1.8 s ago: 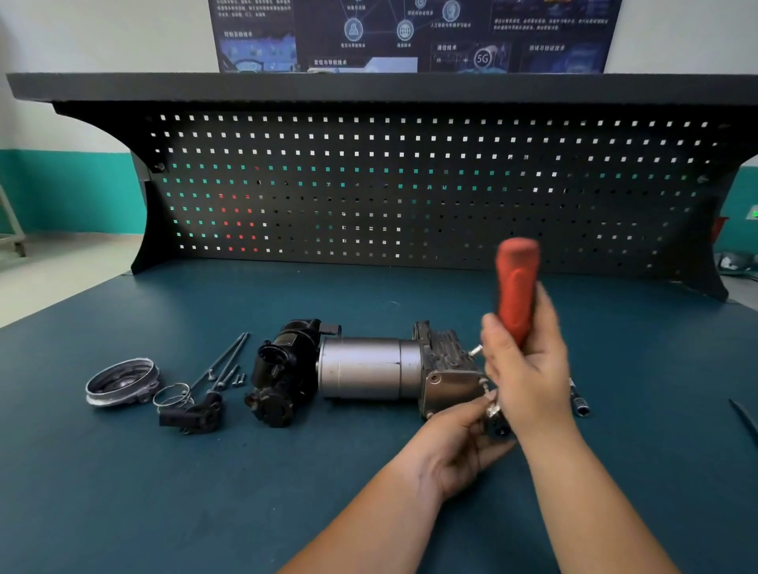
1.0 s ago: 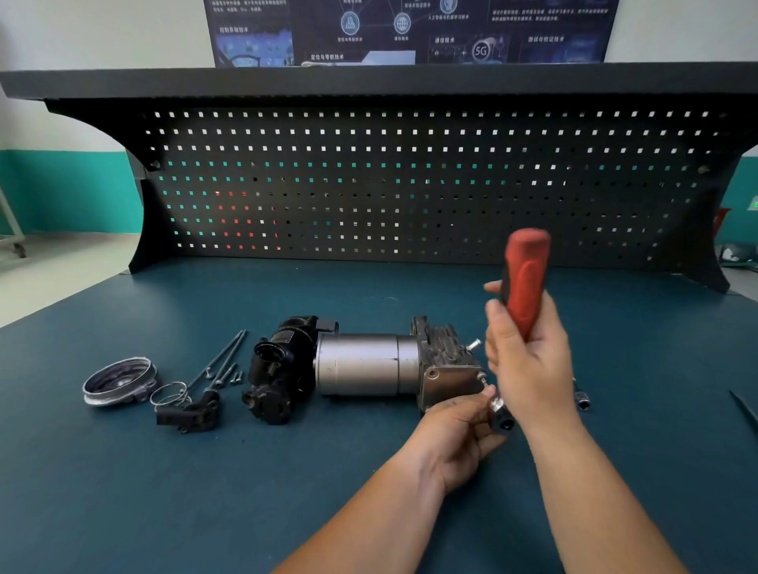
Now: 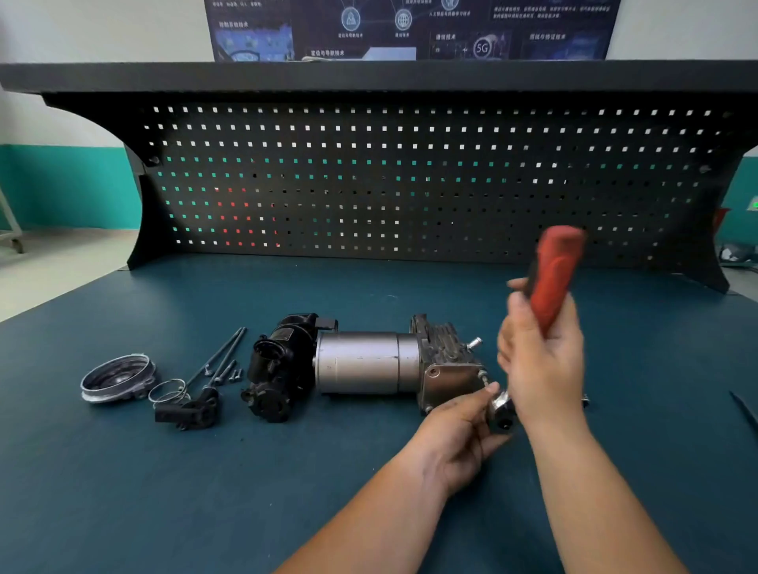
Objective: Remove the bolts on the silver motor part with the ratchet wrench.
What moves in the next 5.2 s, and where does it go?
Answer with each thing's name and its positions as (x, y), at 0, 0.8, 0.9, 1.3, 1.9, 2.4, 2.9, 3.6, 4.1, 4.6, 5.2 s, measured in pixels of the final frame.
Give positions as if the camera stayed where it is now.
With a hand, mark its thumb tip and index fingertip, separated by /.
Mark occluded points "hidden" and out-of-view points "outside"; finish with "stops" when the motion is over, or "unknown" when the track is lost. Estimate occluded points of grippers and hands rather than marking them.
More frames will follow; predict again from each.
red-handled ratchet wrench: (535, 331) (579, 339) (545, 332) (536, 334) (550, 336) (592, 359) (507, 344) (584, 343) (582, 346) (516, 340) (590, 369)
right hand: (510, 287)/(512, 284) (583, 288)/(578, 296) (520, 286)/(522, 283) (512, 292)/(515, 290) (519, 307)/(517, 297) (603, 321)/(604, 330) (477, 323)/(475, 302) (579, 303)/(583, 306) (580, 303)/(582, 314) (486, 315)/(488, 302) (610, 330)/(607, 338)

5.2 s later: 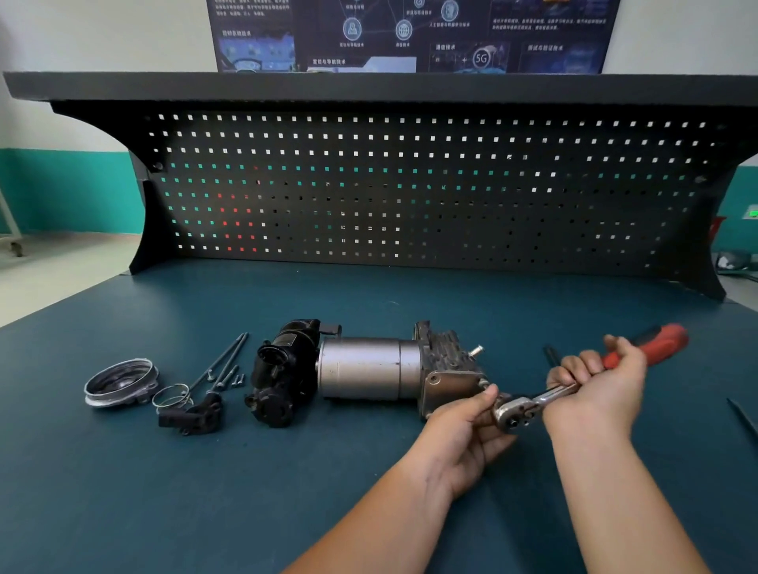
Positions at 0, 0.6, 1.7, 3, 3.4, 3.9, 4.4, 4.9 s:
red-handled ratchet wrench: (590, 376) (511, 350) (589, 382) (547, 342) (577, 347) stops
left hand: (499, 390)/(511, 401) (504, 410)/(516, 406) (502, 390)/(507, 399) (501, 401)/(511, 400) stops
right hand: (609, 337)/(606, 346) (483, 327)/(482, 319) (604, 346)/(605, 358) (523, 305)/(524, 303) (564, 312)/(570, 316) (565, 314)/(570, 312) (563, 316)/(567, 318) (563, 320)/(565, 319)

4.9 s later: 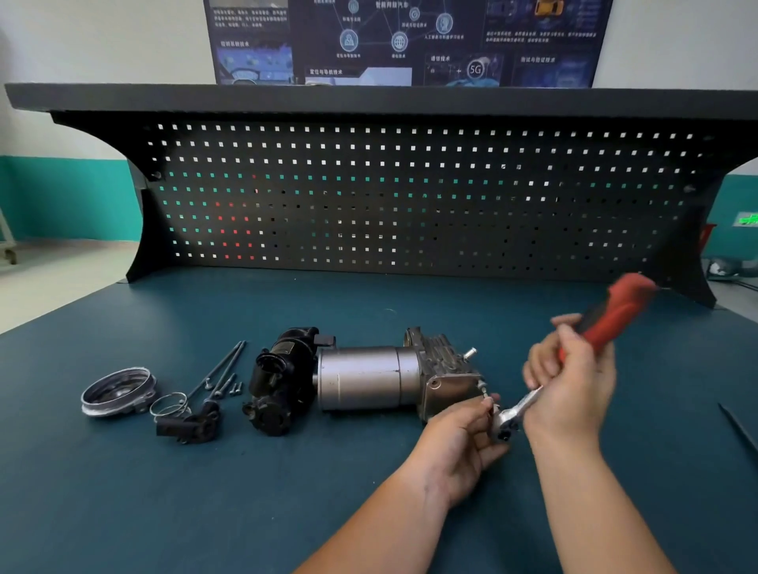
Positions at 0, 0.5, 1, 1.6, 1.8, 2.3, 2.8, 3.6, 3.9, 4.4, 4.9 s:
red-handled ratchet wrench: (572, 357) (583, 362) (585, 370) (570, 390) (551, 396) (526, 391) (509, 401) (507, 400) (505, 398) (506, 401) (576, 372)
small silver bolt: (482, 387) (482, 387) (498, 417) (424, 399) (397, 393) (329, 376) (202, 325) hidden hidden hidden hidden
left hand: (494, 405)/(505, 402) (492, 403)/(499, 391) (476, 389)/(498, 396) (471, 416)/(491, 415) (474, 422)/(479, 425) (333, 383)/(346, 383) (200, 321)/(201, 322) (207, 376)/(206, 372) (192, 380)/(198, 374) (202, 376)/(200, 372) (398, 408)/(395, 414)
right hand: (556, 327)/(558, 327) (583, 326)/(586, 328) (586, 325)/(585, 330) (553, 343)/(555, 348) (522, 353)/(524, 346) (504, 385)/(510, 381) (499, 407)/(506, 403) (499, 406)/(505, 404) (498, 405)/(504, 401) (496, 411)/(503, 403) (547, 313)/(554, 318)

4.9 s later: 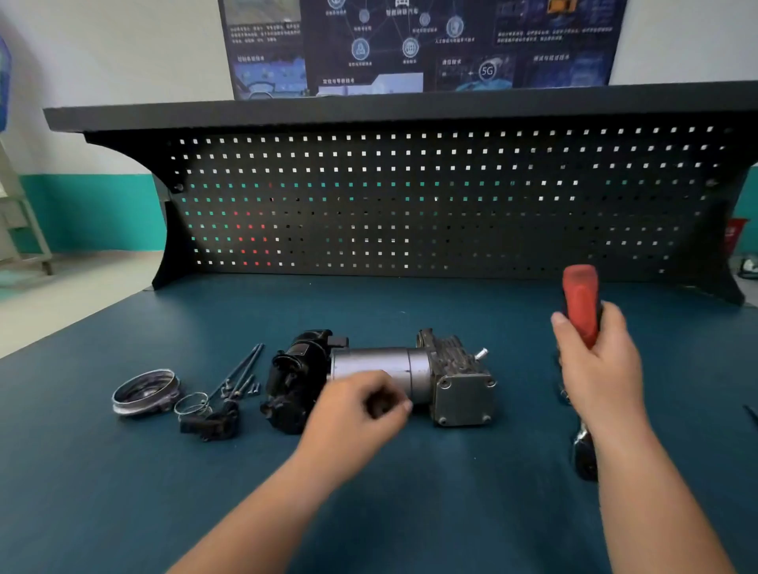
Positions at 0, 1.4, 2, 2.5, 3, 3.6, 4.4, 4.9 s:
red-handled ratchet wrench: (583, 369) (579, 432) stops
silver motor with gearbox housing: (413, 378) (413, 378) (412, 380) (398, 405) (438, 403) (399, 411) (458, 405) (463, 421)
left hand: (408, 406)/(405, 412) (357, 406)/(356, 404) (322, 409)/(313, 392) (299, 381)/(291, 361) (418, 407)/(382, 361) (387, 371)/(332, 318) (508, 405)/(447, 279) (499, 458)/(544, 368)
right hand: (556, 312)/(563, 317) (342, 376)/(360, 313) (350, 417)/(342, 320) (341, 423)/(348, 318) (415, 225)/(428, 195) (421, 278)/(369, 323) (465, 388)/(438, 279) (512, 469)/(513, 385)

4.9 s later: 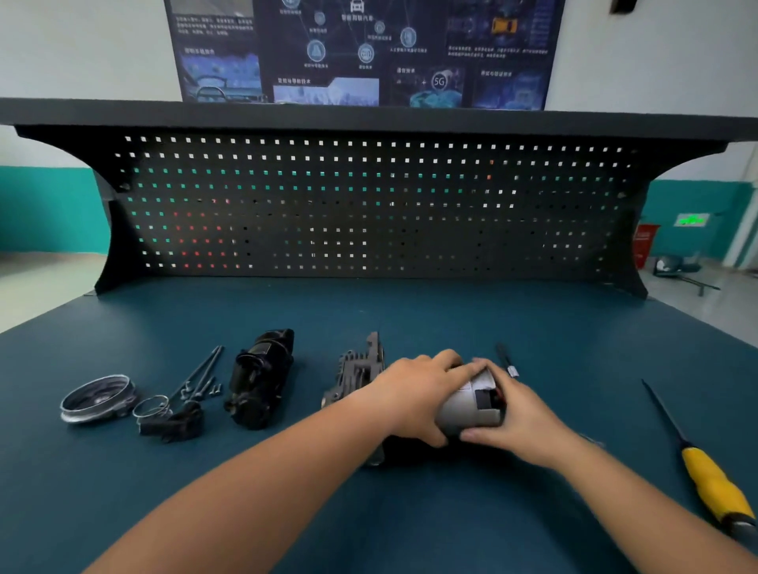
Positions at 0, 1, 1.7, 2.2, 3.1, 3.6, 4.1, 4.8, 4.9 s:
red-handled ratchet wrench: (510, 402) (513, 400) (494, 306) (409, 363) (419, 372) (426, 372) (434, 371) (436, 370) (442, 370)
silver motor with gearbox housing: (415, 402) (386, 392) (375, 370) stops
left hand: (446, 433)/(483, 353) (344, 437)/(340, 361) (390, 414)/(375, 356) (355, 410)/(362, 367) (373, 411)/(367, 432) (374, 409)/(367, 433) (375, 413)/(374, 432) (375, 412)/(379, 420) (372, 408)/(376, 422)
right hand: (455, 440)/(456, 369) (502, 398)/(504, 383) (470, 284)/(461, 265) (413, 325)/(406, 338) (420, 348)/(418, 363) (432, 347)/(426, 362) (446, 342)/(440, 357) (445, 341)/(440, 356) (447, 332)/(444, 354)

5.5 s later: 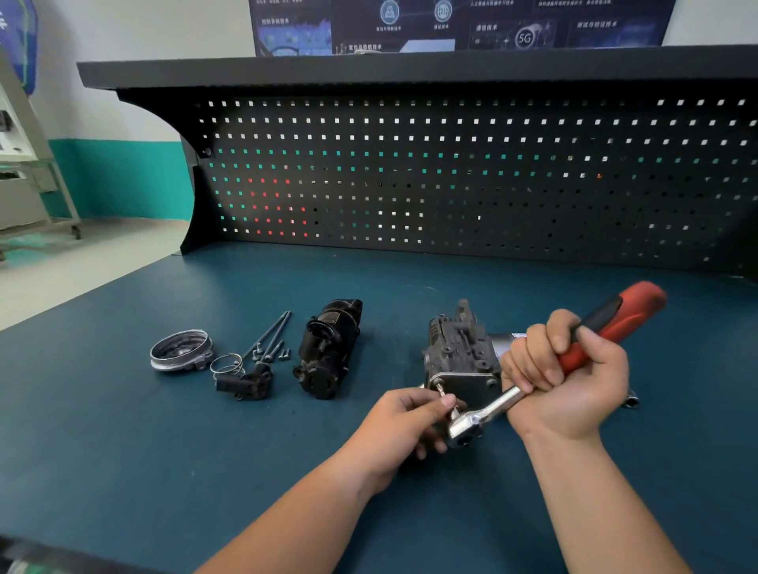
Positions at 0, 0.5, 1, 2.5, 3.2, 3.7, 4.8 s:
red-handled ratchet wrench: (554, 365) (531, 383) (521, 391) (487, 351) (549, 402) (551, 403) (514, 363)
left hand: (453, 399)/(467, 412) (446, 392)/(467, 410) (450, 410)/(447, 419) (457, 397)/(427, 423) (449, 385)/(431, 415) (446, 410)/(440, 338) (402, 369)/(405, 377)
right hand: (588, 332)/(563, 349) (531, 354)/(531, 374) (500, 374)/(510, 391) (477, 299)/(473, 344) (610, 357)/(573, 382) (573, 356)/(573, 386) (498, 304)/(507, 343)

